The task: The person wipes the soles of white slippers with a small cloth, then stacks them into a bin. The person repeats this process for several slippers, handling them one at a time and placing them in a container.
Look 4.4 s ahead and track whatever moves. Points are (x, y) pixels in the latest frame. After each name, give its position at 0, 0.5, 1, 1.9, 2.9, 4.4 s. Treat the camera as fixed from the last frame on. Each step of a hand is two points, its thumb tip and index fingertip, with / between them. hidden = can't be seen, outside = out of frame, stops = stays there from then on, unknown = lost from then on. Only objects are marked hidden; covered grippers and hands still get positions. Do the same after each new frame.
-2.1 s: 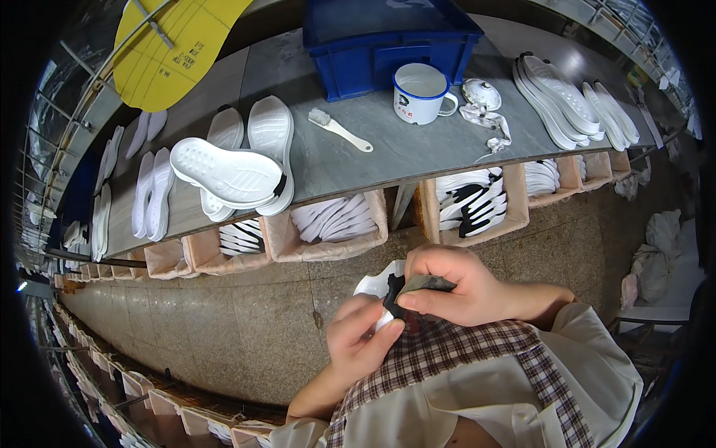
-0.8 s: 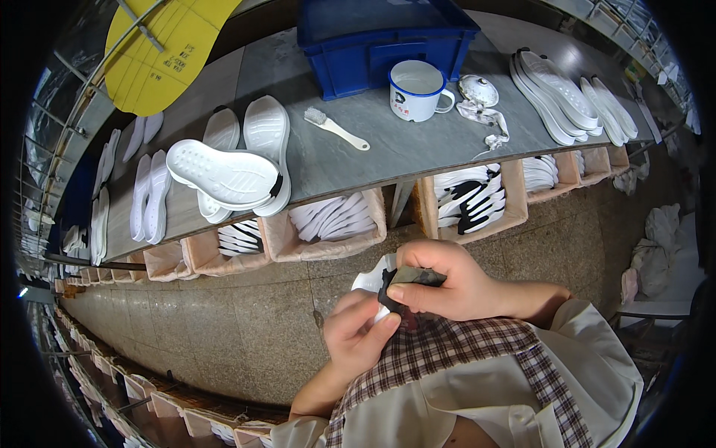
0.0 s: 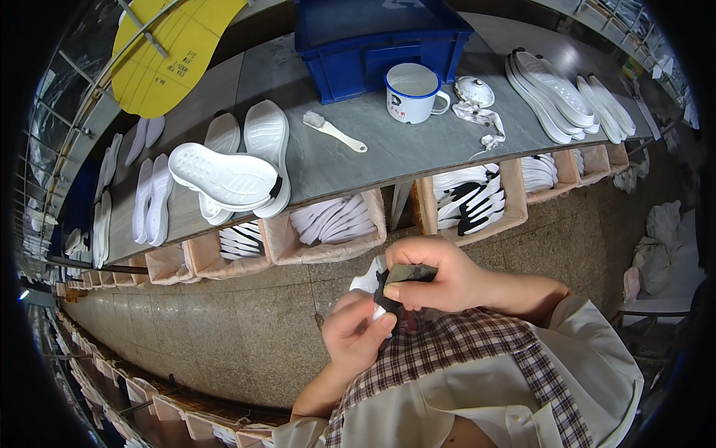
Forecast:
white sole with black tread: (376, 287) (374, 286) (375, 267) (393, 258) (394, 272) (393, 275)
small grey-green scrubbing pad: (411, 274) (440, 150) (402, 137) stops
small white cloth: (483, 123) (483, 123) (466, 112) (432, 246) (415, 263) (412, 260)
left hand: (394, 318)/(387, 301) (368, 314)/(358, 289) (375, 292)/(366, 276) (397, 282)/(389, 260) (399, 289)/(391, 267) (395, 291)/(388, 270)
right hand: (389, 296)/(400, 285) (439, 145)/(436, 137) (471, 118)/(474, 112) (423, 260)/(414, 241) (407, 270)/(408, 256) (403, 268)/(401, 254)

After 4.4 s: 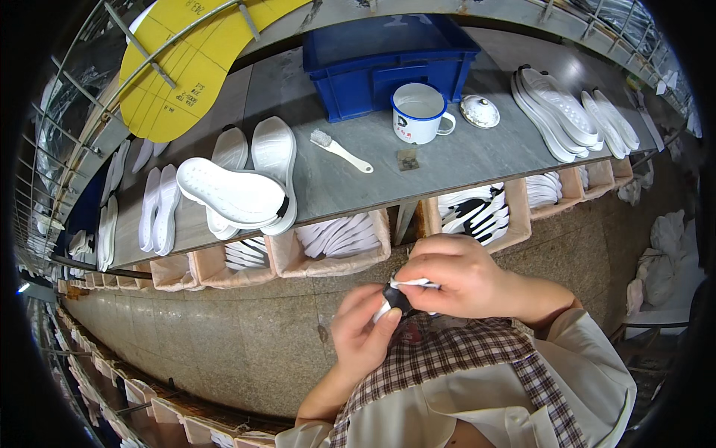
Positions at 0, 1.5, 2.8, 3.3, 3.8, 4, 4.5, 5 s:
white sole with black tread: (395, 298) (190, 308) (219, 228) (553, 272) (641, 267) (646, 255) (656, 217) (659, 173)
stack of white soles with black tread: (232, 192) (232, 192) (252, 230) (581, 278) (643, 287) (649, 274) (665, 230) (668, 187)
small white cloth: (414, 283) (488, 137) stops
left hand: (397, 313)/(390, 293) (239, 353)/(222, 344) (209, 243)/(233, 221) (579, 267)/(595, 259) (646, 274)/(647, 281) (651, 256)/(653, 267) (661, 224)/(657, 215) (666, 179)/(660, 172)
right hand: (405, 293)/(403, 280) (392, 187)/(384, 166) (303, 143)/(280, 132) (652, 266)/(642, 228) (669, 301)/(668, 284) (673, 295)/(672, 281) (675, 246)/(666, 239) (679, 202)/(668, 196)

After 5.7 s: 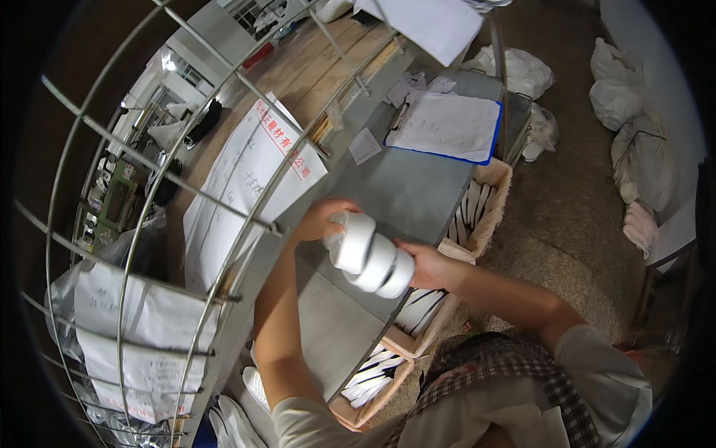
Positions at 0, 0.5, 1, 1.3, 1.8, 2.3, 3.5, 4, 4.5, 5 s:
white sole with black tread: (351, 241) (369, 241) (377, 251) (377, 251) (377, 251) (377, 251) hidden hidden hidden hidden
stack of white soles with black tread: (383, 265) (399, 254) (406, 199) (402, 200) (402, 200) (402, 200) hidden hidden hidden hidden
left hand: (346, 235)/(361, 213) (376, 263)/(349, 261) (435, 214)/(397, 213) (436, 275)/(396, 268) (482, 376)/(457, 376) (533, 445)/(532, 440) outside unknown
right hand: (399, 241)/(379, 248) (392, 203)/(391, 205) (413, 169)/(412, 169) (425, 163)/(422, 160) (526, 301)/(516, 296) (463, 436)/(458, 435) outside outside unknown

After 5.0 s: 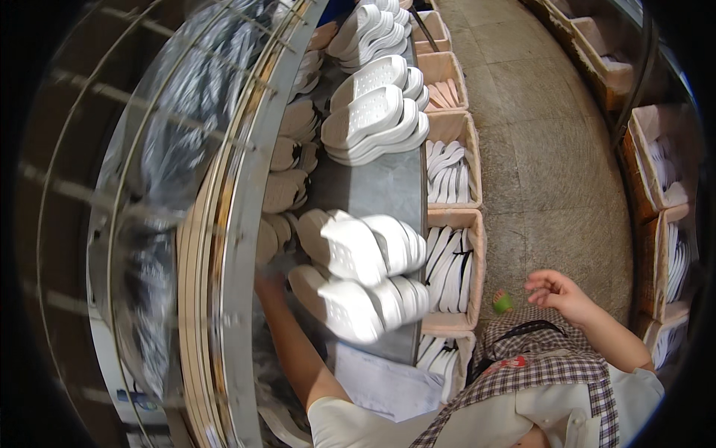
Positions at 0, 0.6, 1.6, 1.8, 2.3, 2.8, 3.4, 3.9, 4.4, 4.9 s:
stack of three black-and-white soles: (274, 237) (259, 221) (558, 106) (648, 130) (670, 167) (642, 218) (622, 250) (619, 248) (637, 213) (657, 192)
left hand: (274, 270)/(256, 266) (285, 246)/(278, 241) (472, 269)/(448, 241) (576, 262)/(544, 238) (598, 193)/(576, 175) (565, 224)/(572, 226) (572, 248)/(579, 243) (572, 245)/(580, 241) (570, 235)/(575, 229) (573, 231)/(578, 213)
right hand: (543, 296)/(535, 277) (526, 279)/(523, 274) (558, 188)/(531, 184) (610, 159)/(569, 167) (651, 193)/(615, 175) (633, 205)/(602, 210) (616, 220)/(591, 246) (614, 218)/(592, 245) (628, 200)/(600, 201) (648, 193)/(617, 179)

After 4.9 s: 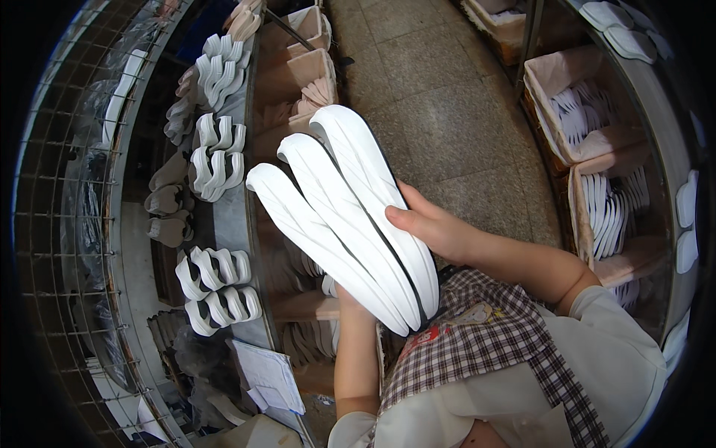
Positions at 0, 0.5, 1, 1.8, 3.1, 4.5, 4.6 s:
stack of three black-and-white soles: (349, 222) (345, 223) (345, 229) (340, 228) (338, 237) (349, 253) (350, 253)
left hand: (339, 243)/(363, 218) (340, 240)/(360, 218) (344, 244)/(361, 222) (338, 241)/(351, 219) (322, 246)/(320, 224) (339, 253)/(336, 228) (339, 253)/(337, 228)
right hand: (384, 208)/(374, 186) (397, 204)/(378, 187) (399, 205)/(379, 191) (404, 224)/(386, 198) (403, 279)/(380, 214) (431, 241)/(387, 229) (431, 242)/(389, 232)

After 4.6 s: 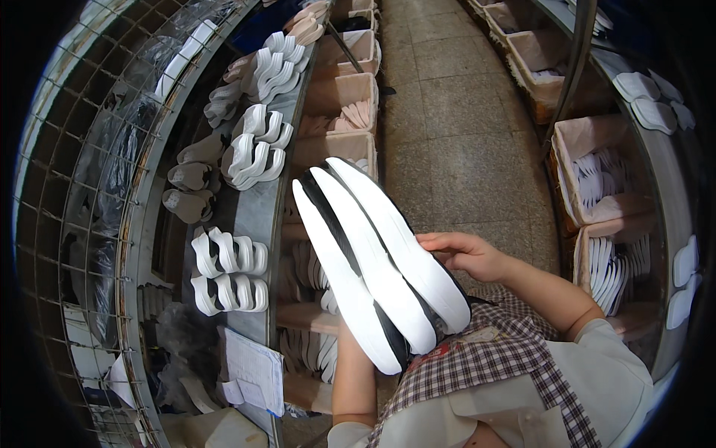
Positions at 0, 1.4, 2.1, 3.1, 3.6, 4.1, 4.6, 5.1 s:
stack of three black-and-white soles: (378, 263) (397, 277) (362, 269) (425, 223) (411, 239) (421, 238) (402, 245) (409, 249)
left hand: (367, 262)/(367, 240) (393, 286)/(363, 256) (367, 274)/(357, 250) (333, 268)/(361, 241) (354, 264)/(370, 252) (370, 260)/(376, 243) (302, 290)/(286, 284) (205, 296)/(214, 291)
right hand: (454, 267)/(420, 249) (431, 282)/(393, 226) (420, 282)/(392, 222) (456, 223)/(424, 223) (445, 236)/(410, 233) (447, 238)/(420, 238) (401, 244)/(392, 245) (407, 243)/(403, 243)

